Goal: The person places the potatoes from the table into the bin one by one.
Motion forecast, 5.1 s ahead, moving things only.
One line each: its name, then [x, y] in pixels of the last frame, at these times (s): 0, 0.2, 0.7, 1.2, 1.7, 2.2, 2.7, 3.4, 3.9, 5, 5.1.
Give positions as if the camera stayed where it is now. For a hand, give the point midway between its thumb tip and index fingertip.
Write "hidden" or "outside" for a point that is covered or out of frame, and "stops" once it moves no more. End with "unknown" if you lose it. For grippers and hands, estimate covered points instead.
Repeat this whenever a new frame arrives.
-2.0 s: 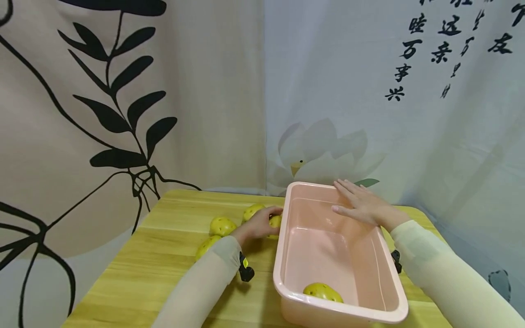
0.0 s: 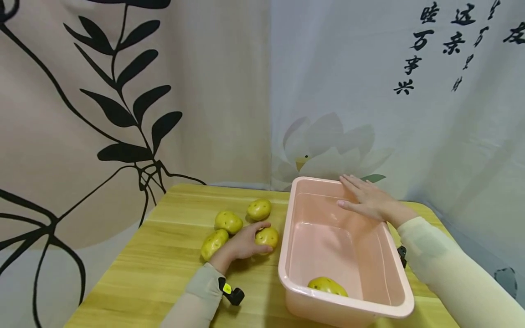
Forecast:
yellow potato: [267, 239] [265, 240] [264, 241] [265, 242] [265, 241] [264, 237] [262, 229] [259, 222] stops
left hand: [266, 235] [265, 237] [263, 239] [266, 242] [268, 241] [267, 234] [266, 225] [266, 217] [262, 211] stops

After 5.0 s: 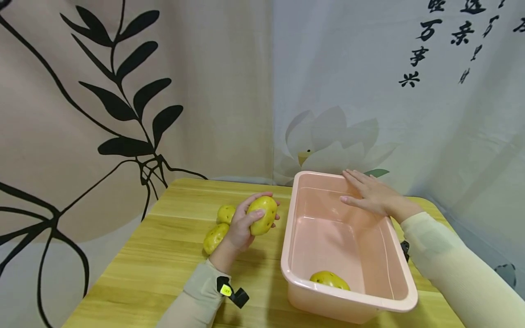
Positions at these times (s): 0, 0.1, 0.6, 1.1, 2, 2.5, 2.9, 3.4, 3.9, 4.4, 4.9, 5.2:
yellow potato: [262, 215] [262, 215] [265, 212] [273, 206] [306, 212] [323, 218] [328, 223] [337, 234] [339, 244] [339, 249] [339, 251] [338, 254]
left hand: [264, 203] [265, 203] [268, 200] [279, 196] [317, 206] [336, 214] [342, 221] [349, 234] [351, 248] [349, 255] stops

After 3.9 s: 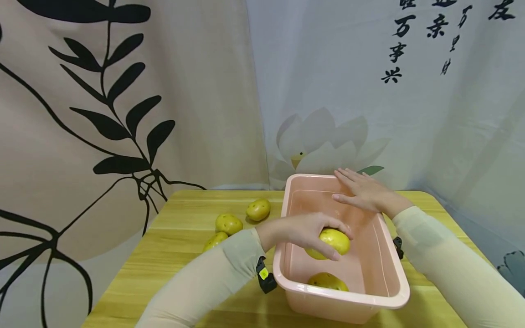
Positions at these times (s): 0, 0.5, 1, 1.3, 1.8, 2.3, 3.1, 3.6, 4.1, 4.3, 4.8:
yellow potato: [330, 243] [330, 249] [331, 250] [330, 253] [330, 257] [316, 264] stops
left hand: [340, 246] [340, 253] [339, 255] [339, 257] [338, 261] [339, 257] [340, 255] [341, 249] [340, 240] [339, 234] [329, 227]

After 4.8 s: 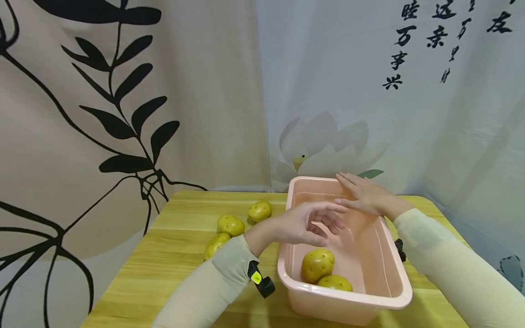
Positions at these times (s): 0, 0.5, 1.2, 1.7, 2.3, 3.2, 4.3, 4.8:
left hand: [333, 227] [316, 218] [282, 204] [267, 196] [264, 201] [267, 201] [268, 207] [266, 208]

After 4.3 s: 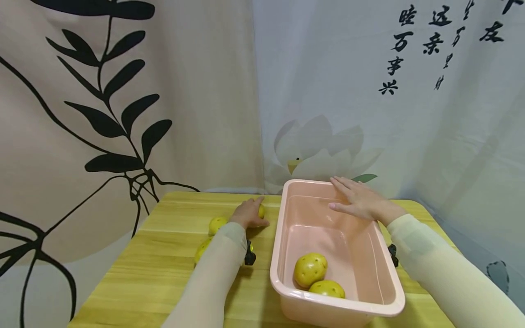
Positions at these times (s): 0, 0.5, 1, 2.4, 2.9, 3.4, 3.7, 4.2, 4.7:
yellow potato: [256, 212] [258, 213] [258, 217] [261, 247] [256, 261] [254, 261] [254, 261] [255, 260] [253, 255]
left hand: [262, 210] [260, 211] [261, 215] [268, 239] [266, 255] [267, 259] [268, 260] [267, 260] [259, 251]

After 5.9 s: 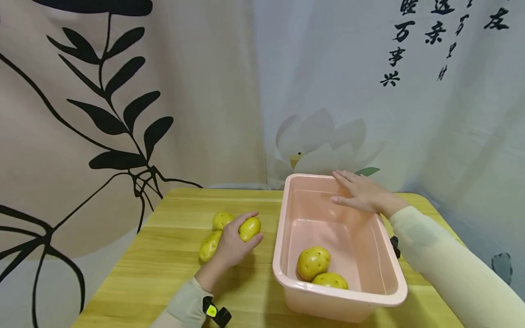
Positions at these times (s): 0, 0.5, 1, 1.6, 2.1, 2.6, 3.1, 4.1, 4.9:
yellow potato: [249, 230] [253, 214] [258, 204] [280, 194] [298, 196] [309, 202] [313, 212] [326, 241] [315, 271]
left hand: [256, 224] [260, 208] [266, 199] [290, 189] [309, 190] [321, 196] [325, 208] [338, 244] [335, 251]

